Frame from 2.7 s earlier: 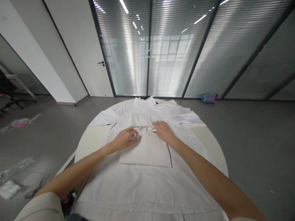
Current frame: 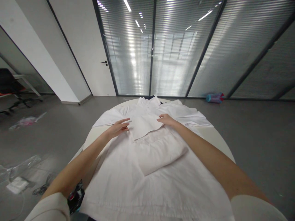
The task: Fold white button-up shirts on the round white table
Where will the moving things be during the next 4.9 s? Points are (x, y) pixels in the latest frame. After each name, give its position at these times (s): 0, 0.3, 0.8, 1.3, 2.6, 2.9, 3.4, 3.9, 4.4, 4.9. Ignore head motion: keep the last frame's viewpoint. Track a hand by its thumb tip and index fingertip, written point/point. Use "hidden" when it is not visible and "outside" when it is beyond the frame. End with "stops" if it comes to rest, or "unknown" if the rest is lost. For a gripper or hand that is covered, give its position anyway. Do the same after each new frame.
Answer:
folded white shirt: (154, 141) (154, 141) (154, 141) (154, 140) (153, 141) (153, 140) (151, 137) stops
left hand: (130, 124)/(131, 119) (135, 133)/(134, 120) (134, 134)/(132, 119) (133, 134)/(130, 119) (139, 153)/(133, 161) (146, 159)/(147, 152) (140, 146)/(139, 142) (144, 156)/(130, 136) (144, 147)/(146, 134) (164, 146)/(162, 131)
right hand: (157, 120)/(157, 119) (156, 121)/(157, 118) (155, 119)/(156, 120) (156, 120)/(155, 120) (170, 136)/(179, 141) (173, 139)/(175, 137) (165, 130)/(167, 130) (163, 130)/(164, 130) (163, 130)/(165, 130) (167, 130)/(169, 128)

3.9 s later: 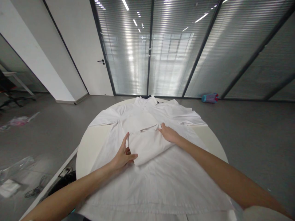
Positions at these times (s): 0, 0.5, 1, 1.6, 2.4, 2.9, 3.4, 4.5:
folded white shirt: (146, 136) (145, 136) (145, 136) (146, 136) (147, 135) (148, 152) (142, 130) (143, 132)
left hand: (140, 154)/(126, 135) (141, 146)/(143, 133) (160, 145)/(158, 130) (169, 140)/(166, 129) (137, 156)/(145, 150) (124, 175)/(137, 167) unknown
right hand: (159, 129)/(161, 129) (159, 129)/(162, 129) (163, 129)/(165, 127) (170, 138)/(169, 135) (172, 143)/(168, 143) (175, 174)/(170, 170) (157, 117)/(158, 115) (157, 126)/(155, 123)

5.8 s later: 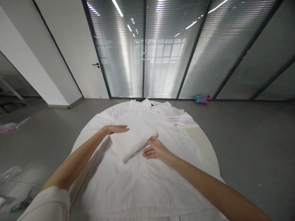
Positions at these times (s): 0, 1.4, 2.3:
folded white shirt: (133, 141) (186, 137) hidden
left hand: (130, 129)/(129, 127) (134, 125)/(133, 119) (133, 125)/(133, 120)
right hand: (146, 137)/(147, 140) (191, 134)/(190, 127) unknown

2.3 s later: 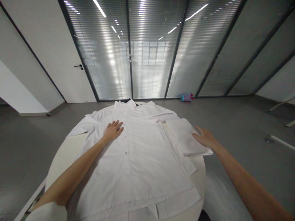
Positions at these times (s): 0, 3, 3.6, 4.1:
white short-sleeved button-up shirt: (127, 150) (127, 150) (115, 165) (109, 174)

